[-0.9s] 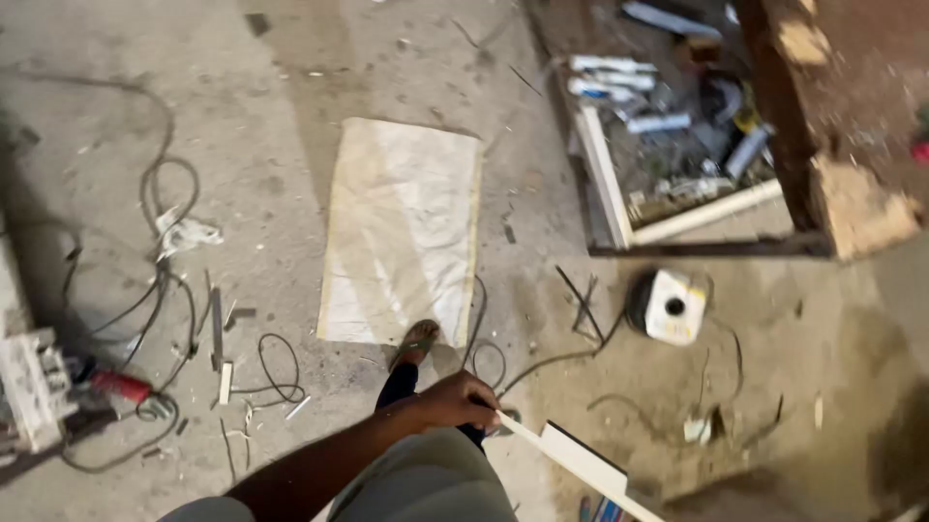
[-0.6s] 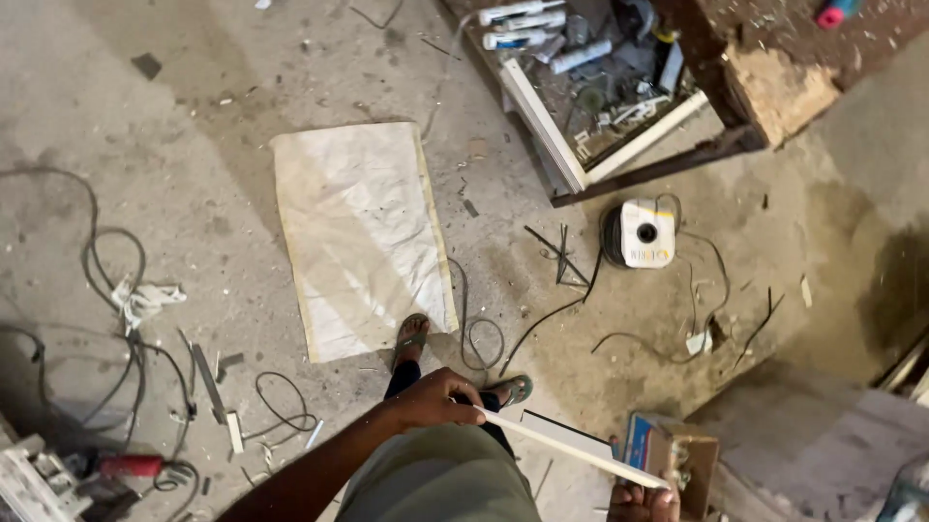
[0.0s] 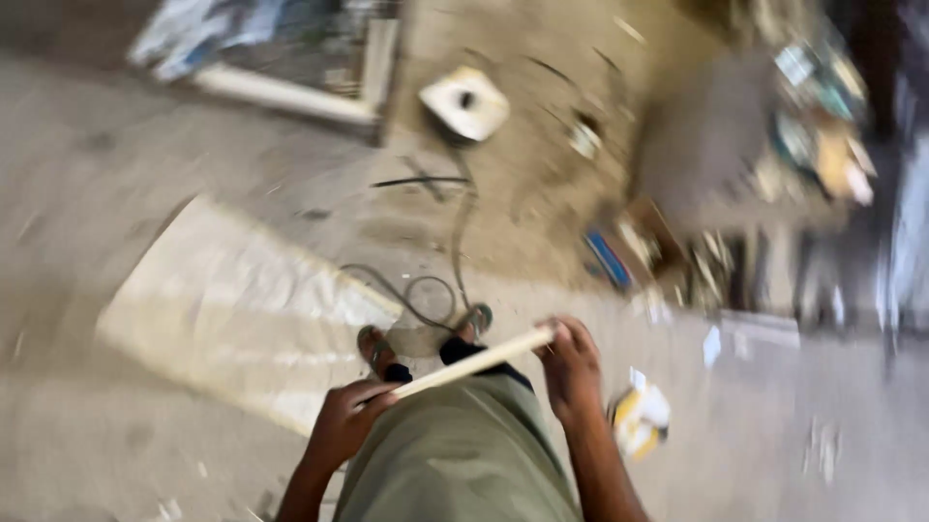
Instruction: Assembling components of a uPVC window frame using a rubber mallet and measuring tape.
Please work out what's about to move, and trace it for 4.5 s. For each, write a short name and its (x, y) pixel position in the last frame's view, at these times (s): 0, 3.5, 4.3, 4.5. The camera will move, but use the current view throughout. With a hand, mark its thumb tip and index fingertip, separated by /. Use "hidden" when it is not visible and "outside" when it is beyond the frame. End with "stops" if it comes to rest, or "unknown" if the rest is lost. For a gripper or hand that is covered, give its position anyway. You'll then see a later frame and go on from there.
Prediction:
cream notched uPVC strip: (467, 367) hidden outside outside

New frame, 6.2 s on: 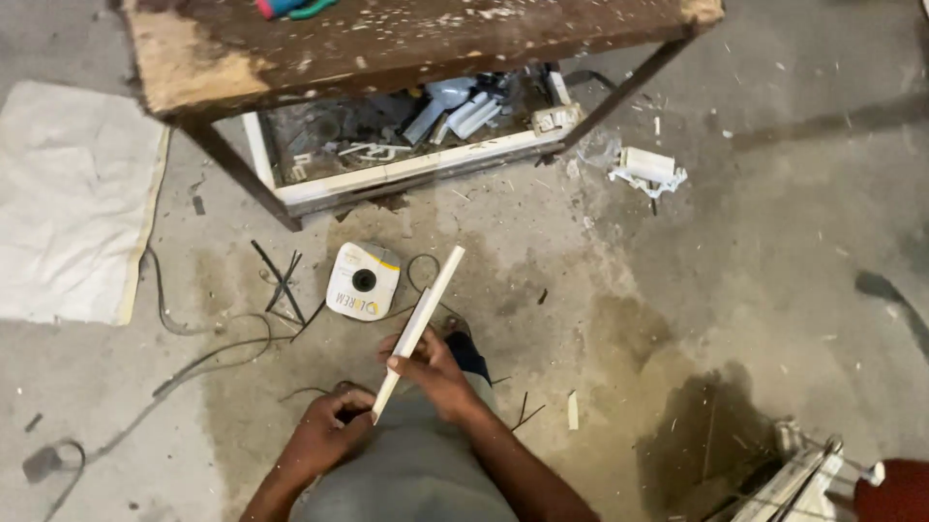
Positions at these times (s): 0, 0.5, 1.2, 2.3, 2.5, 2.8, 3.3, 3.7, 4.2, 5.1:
cream notched uPVC strip: (418, 328) (689, 253) outside hidden hidden hidden outside outside (700, 35) (483, 154)
white notched uPVC strip: hidden hidden hidden hidden hidden hidden outside outside outside (468, 15)
left hand: (373, 414)/(376, 407) (654, 293)/(650, 302) outside unknown
right hand: (394, 359)/(396, 333) (689, 281)/(684, 261) (760, 146)/(751, 147) (521, 56)/(522, 48) (518, 56)/(519, 53) (514, 58)/(517, 59) outside outside outside (511, 19)/(489, 52)

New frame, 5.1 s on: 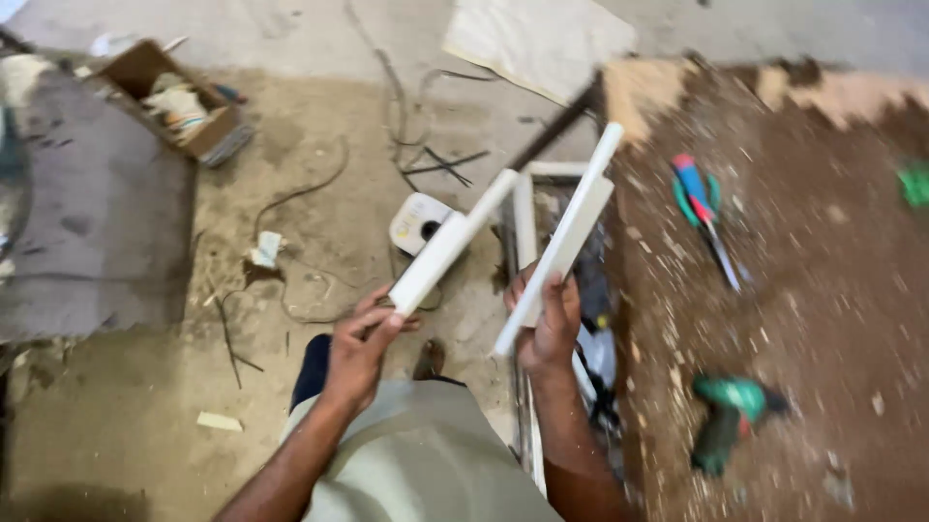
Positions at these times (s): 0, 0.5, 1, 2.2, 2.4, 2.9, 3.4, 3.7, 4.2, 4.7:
cream notched uPVC strip: (443, 251) (309, 27) outside outside outside outside outside outside outside outside
white notched uPVC strip: (566, 239) outside outside outside outside outside outside outside outside outside
left hand: (400, 322)/(411, 319) (268, 73)/(261, 58) outside outside outside outside outside outside outside outside
right hand: (558, 281)/(536, 265) (311, 14)/(348, 11) outside outside outside outside outside outside outside outside

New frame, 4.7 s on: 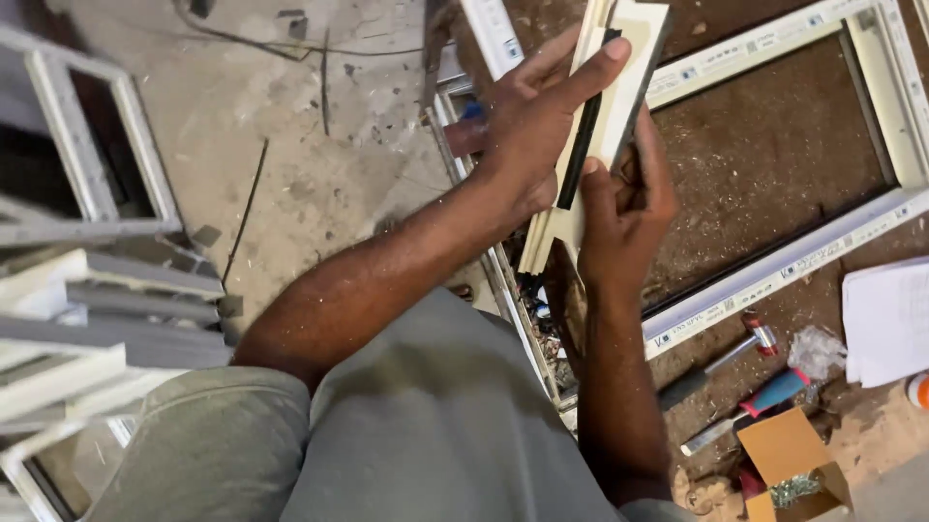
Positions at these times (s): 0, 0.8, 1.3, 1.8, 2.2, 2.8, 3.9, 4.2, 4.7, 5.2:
cream notched uPVC strip: (578, 130) (685, 72) (752, 185) hidden hidden hidden hidden hidden hidden hidden
white notched uPVC strip: (621, 101) (685, 133) (771, 211) outside (745, 134) (818, 150) (896, 93) (891, 100) (876, 93) (902, 92)
left hand: (616, 62)/(598, 23) (718, 31)/(721, 76) (649, 183)/(653, 176) (649, 147)/(656, 140) (720, 157)/(732, 135) (781, 154)/(822, 150) (884, 109)/(890, 109) (887, 117)/(911, 102) (884, 121)/(904, 105) (827, 109)/(846, 104)
right hand: (594, 167)/(642, 103) (626, 134)/(645, 151) (723, 208)/(732, 230) (907, 108)/(914, 114) (698, 165)/(694, 160) (751, 209)/(745, 208) (812, 197)/(808, 191) (919, 183)/outside (899, 161)/(925, 155) (881, 215)/(889, 219)

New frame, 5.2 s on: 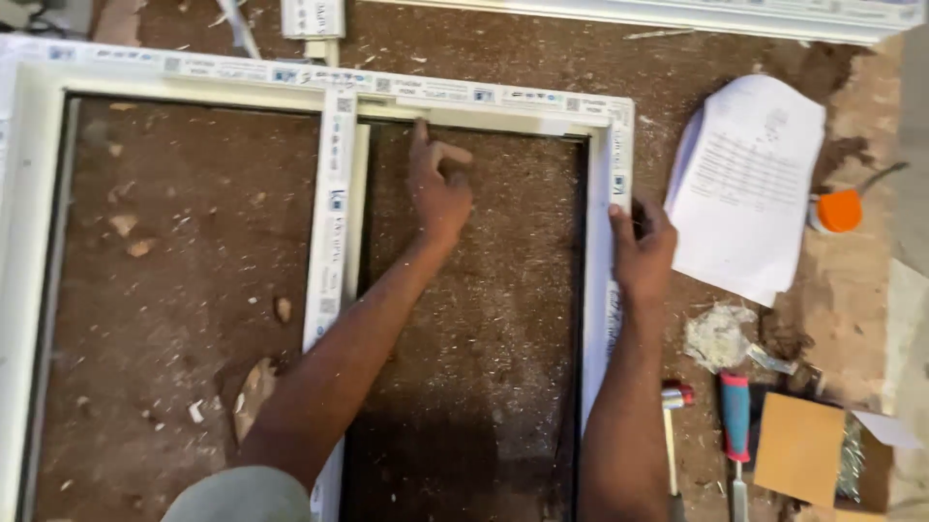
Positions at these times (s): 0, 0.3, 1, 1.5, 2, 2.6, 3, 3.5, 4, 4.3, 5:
white notched uPVC strip: (479, 119) (478, 118) (470, 119) (464, 113) hidden hidden hidden (462, 168) stops
red-headed mallet with black grip: (674, 479) (674, 479) (674, 479) (674, 479) (674, 479) (684, 494) (380, 416) (281, 242) (318, 233) (325, 236) (299, 248)
white uPVC mullion bar: (325, 304) (325, 304) (325, 304) (325, 304) (325, 304) (325, 304) (325, 304) (325, 304) (366, 331) (368, 334) (354, 353)
left hand: (457, 169)/(462, 159) (455, 175)/(463, 177) (451, 167)/(462, 152) (453, 175)/(457, 154) (323, 460)/(298, 408) outside outside outside outside outside outside
right hand: (611, 206)/(621, 188) (606, 208)/(620, 180) (607, 207)/(618, 187) (607, 203)/(621, 183) (689, 478)/(689, 473) outside/(677, 495) (358, 459)/(372, 410) (273, 245)/(274, 212) (293, 253)/(303, 220) (315, 243)/(322, 211) (300, 258)/(308, 219)

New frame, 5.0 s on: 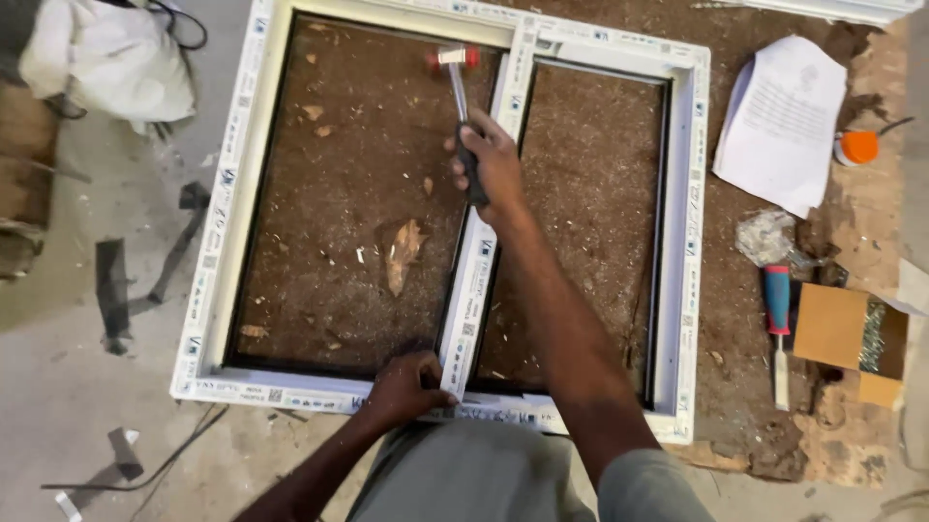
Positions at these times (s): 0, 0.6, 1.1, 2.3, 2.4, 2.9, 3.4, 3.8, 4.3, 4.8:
red-headed mallet with black grip: (464, 126) (549, 221) (510, 292) (512, 311) (507, 310) (578, 412) (577, 404) (564, 396) (538, 382) (506, 356)
white uPVC mullion bar: (482, 225) (482, 226) (481, 236) (507, 229) stops
left hand: (453, 401)/(434, 384) (454, 394)/(436, 377) (435, 425)/(422, 384) (358, 399)/(350, 375) (363, 402)/(353, 374) (414, 418)/(413, 391) (467, 422)/(468, 378) (460, 420)/(472, 385) (448, 412)/(472, 386) (455, 420)/(476, 380)
right hand: (474, 125)/(475, 104) (535, 255)/(543, 233) (504, 311)/(481, 306) (507, 338)/(507, 342) (506, 337)/(482, 340) (611, 435)/(565, 411) (596, 420)/(564, 402) (578, 414)/(554, 386) (563, 414)/(519, 373) (521, 379)/(514, 345)

